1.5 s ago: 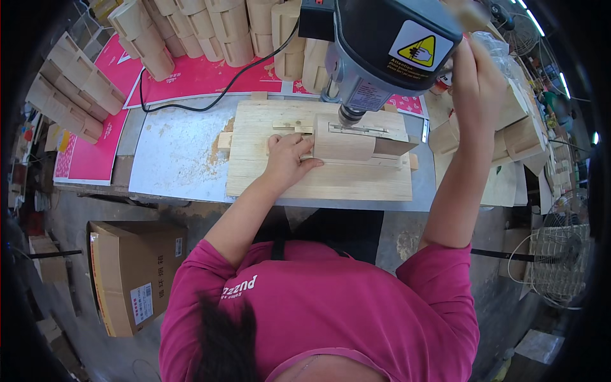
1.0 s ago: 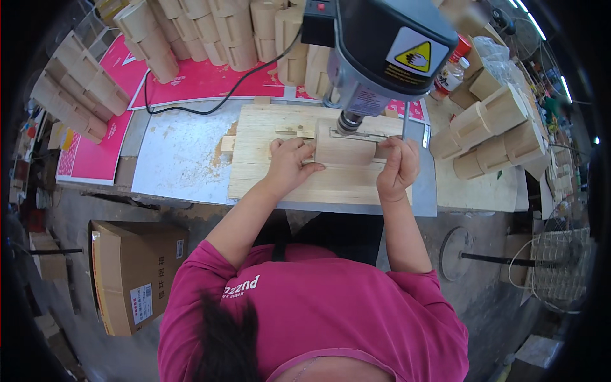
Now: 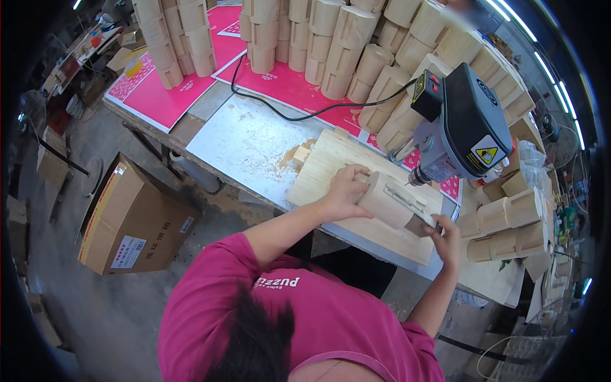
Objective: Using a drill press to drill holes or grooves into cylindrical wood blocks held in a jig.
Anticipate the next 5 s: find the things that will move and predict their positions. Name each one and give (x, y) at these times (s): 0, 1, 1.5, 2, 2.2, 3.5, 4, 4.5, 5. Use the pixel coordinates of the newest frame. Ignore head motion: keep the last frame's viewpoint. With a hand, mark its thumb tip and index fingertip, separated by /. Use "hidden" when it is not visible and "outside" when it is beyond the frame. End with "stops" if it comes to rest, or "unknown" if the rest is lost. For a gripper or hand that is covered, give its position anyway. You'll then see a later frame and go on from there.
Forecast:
cylindrical wood block: (389, 202) (190, 78) (191, 71) stops
cylindrical wood block: hidden outside outside outside outside (343, 197) (367, 209) (373, 212) (384, 192)
wooden jig with guide strip: (417, 225) (404, 251) (402, 256) (398, 253) (397, 253) (403, 231) (399, 227) (407, 230) (417, 213)
left hand: (370, 215)/(366, 192) (197, 77)/(185, 70) (261, 20)/(236, 5) outside outside (329, 211)/(356, 180) (356, 224)/(387, 192) (344, 232)/(350, 202) (356, 204)/(363, 183)
right hand: (425, 228)/(430, 217) (422, 259)/(427, 250) (419, 268)/(425, 257) (413, 267)/(418, 256) (410, 266)/(416, 256) (415, 235)/(418, 225) (407, 229)/(412, 217) (413, 234)/(430, 221) (423, 215)/(436, 210)

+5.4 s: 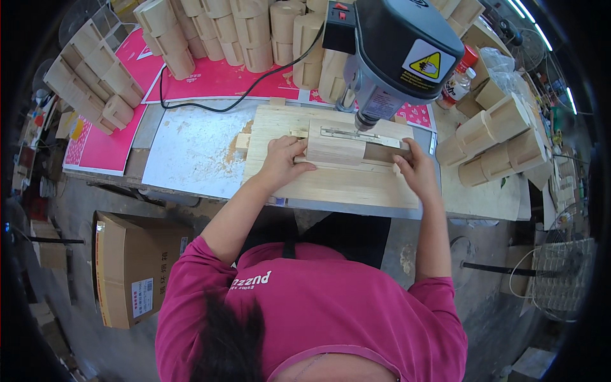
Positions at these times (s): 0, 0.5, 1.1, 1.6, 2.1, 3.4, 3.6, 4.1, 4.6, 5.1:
cylindrical wood block: (336, 144) (335, 147) (334, 145) (356, 148) (353, 148) (337, 162) (260, 173) (286, 191) (339, 170) (334, 144)
wooden jig with guide strip: (381, 154) (380, 155) (377, 154) (398, 157) (395, 156) (384, 178) (380, 203) (363, 200) (383, 178) (378, 153)
drill press feed lever: hidden hidden (414, 122) (420, 119) (428, 115) hidden hidden hidden hidden hidden
left hand: (312, 170)/(311, 144) (310, 169)/(311, 149) (309, 170)/(309, 148) (328, 171)/(327, 148) (328, 170)/(328, 152) (314, 184)/(309, 168) (240, 176)/(234, 174) (265, 171)/(262, 186) (319, 194)/(311, 156) (310, 171)/(303, 136)
right hand: (396, 156)/(406, 141) (456, 33)/(449, 41) (404, 149)/(402, 141) (448, 31)/(448, 39) (439, 128)/(433, 135) (391, 173)/(393, 160) (391, 194)/(391, 184) (375, 202)/(377, 186) (389, 179)/(393, 164) (382, 152)/(387, 136)

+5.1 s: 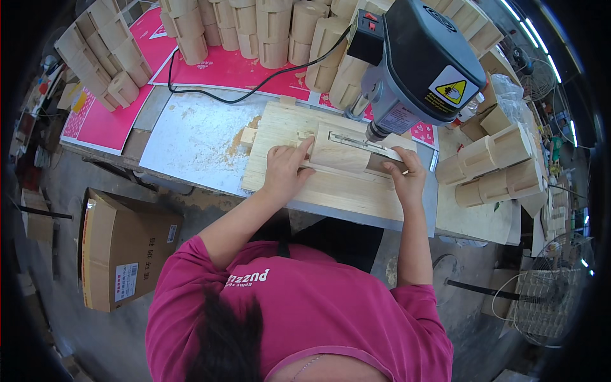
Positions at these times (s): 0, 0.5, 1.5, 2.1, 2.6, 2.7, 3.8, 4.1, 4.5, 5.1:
cylindrical wood block: (341, 150) (343, 151) (342, 150) (359, 155) (360, 156) (360, 156) (295, 181) (219, 172) (271, 202) (349, 173)
wooden jig with guide strip: (383, 164) (387, 166) (384, 166) (399, 169) (394, 168) (394, 167) (375, 213) (382, 232) (358, 221) (388, 188)
drill press feed lever: hidden hidden (425, 140) (459, 110) (423, 139) (424, 139) hidden hidden hidden hidden
left hand: (313, 173)/(311, 137) (313, 172)/(316, 147) (313, 171)/(316, 149) (331, 175)/(333, 152) (331, 175)/(334, 152) (331, 175)/(334, 154) (265, 197)/(260, 179) (199, 164)/(204, 160) (252, 180)/(250, 193) (322, 203)/(324, 157)
right hand: (386, 164)/(394, 149) (422, 138)/(435, 118) (417, 163)/(411, 158) (475, 89)/(469, 98) (411, 164)/(408, 155) (416, 166)/(413, 158) (388, 205)/(390, 195) (395, 224)/(398, 211) (376, 222)/(381, 206) (394, 188)/(401, 176)

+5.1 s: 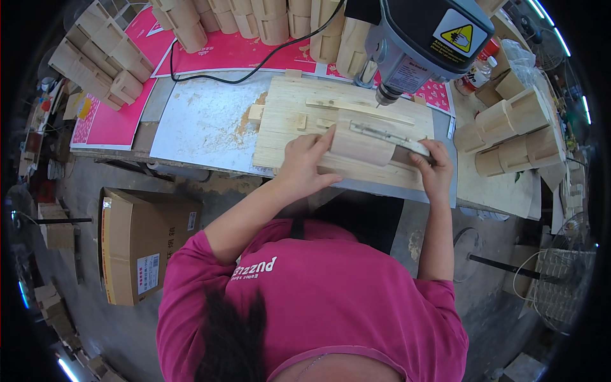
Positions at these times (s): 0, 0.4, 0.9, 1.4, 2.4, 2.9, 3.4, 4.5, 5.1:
cylindrical wood block: (363, 142) (354, 122) (352, 125) (350, 125) (374, 126) (373, 127) (378, 126) (209, 145) (105, 107)
wooden jig with guide strip: (405, 157) (395, 132) (396, 133) (398, 132) (419, 138) (416, 137) (420, 139) (372, 192) (349, 174)
drill press feed lever: hidden hidden hidden (472, 71) (456, 92) (449, 101) (466, 98) hidden hidden
left hand: (337, 176)/(335, 127) (328, 144)/(322, 105) (326, 147)/(326, 120) (325, 145)/(325, 121) (347, 148)/(346, 124) (346, 148)/(347, 124) (351, 148)/(345, 128) (172, 134)/(192, 130) (107, 103)/(101, 101)
right hand: (411, 156)/(418, 143) (401, 129)/(407, 116) (414, 119)/(423, 101) (483, 52)/(480, 53) (480, 12)/(474, 22) (449, 126)/(444, 120) (476, 105)/(470, 99) (391, 176)/(389, 170) (368, 153)/(365, 148)

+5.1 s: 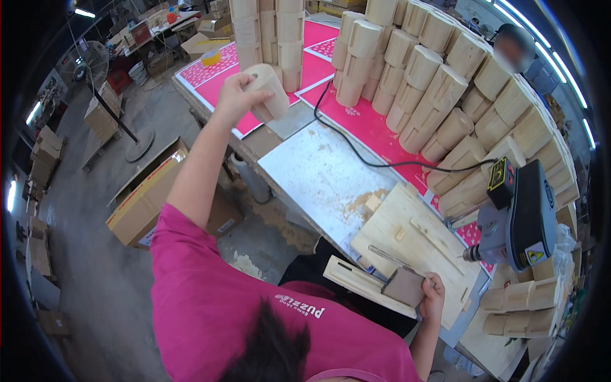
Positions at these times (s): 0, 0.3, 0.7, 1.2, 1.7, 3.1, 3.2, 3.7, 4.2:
cylindrical wood block: (267, 93) (271, 52) (269, 58) stops
cylindrical wood block: (381, 11) (381, 11) (381, 11) (382, 6) (391, 17) (395, 261) (394, 262) (415, 271) (437, 257)
wooden jig with guide strip: (403, 287) (405, 291) (401, 295) (400, 296) (399, 295) (433, 291) (434, 292) (441, 293) (460, 282)
left hand: (270, 90)/(261, 80) (276, 53)/(264, 43) (274, 55)/(260, 45) (392, 12)/outside (399, 19)/(373, 3) (415, 255)/(422, 249) (427, 240)/(431, 234) (394, 287)/(408, 249) (412, 264)/(431, 234)
right hand: (426, 280)/(425, 275) (428, 284)/(427, 279) (421, 289)/(422, 285) (418, 292)/(419, 288) (415, 290)/(416, 287) (448, 296)/(452, 289) (446, 297)/(452, 290) (441, 297)/(459, 288) (459, 282)/(474, 278)

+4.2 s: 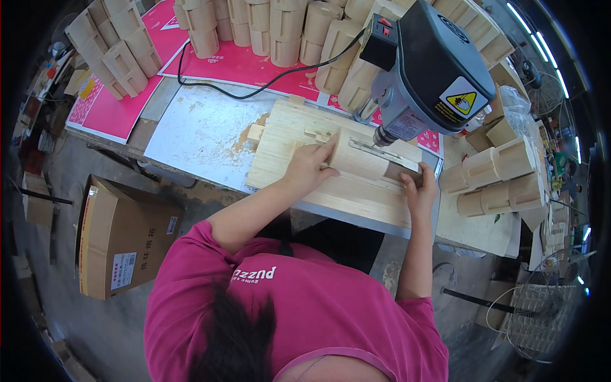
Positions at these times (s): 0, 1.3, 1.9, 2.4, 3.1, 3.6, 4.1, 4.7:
cylindrical wood block: (361, 157) (347, 154) (347, 155) (367, 161) (364, 161) (365, 159) (254, 168) (327, 196)
wooden jig with guide strip: (400, 174) (390, 170) (389, 171) (407, 177) (404, 176) (405, 175) (377, 222) (367, 215)
drill press feed lever: hidden (466, 130) (434, 149) (436, 149) (441, 149) hidden hidden hidden
left hand: (333, 175)/(336, 135) (319, 172)/(322, 150) (320, 172)/(323, 151) (340, 177)/(343, 155) (337, 177)/(337, 159) (345, 178)/(343, 158) (244, 161)/(239, 164) (305, 195)/(302, 191)
right hand: (403, 174)/(418, 163) (480, 118)/(475, 126) (425, 170)/(424, 165) (490, 91)/(485, 101) (440, 161)/(438, 157) (440, 133)/(437, 124) (390, 219)/(393, 208) (374, 217)/(379, 203)

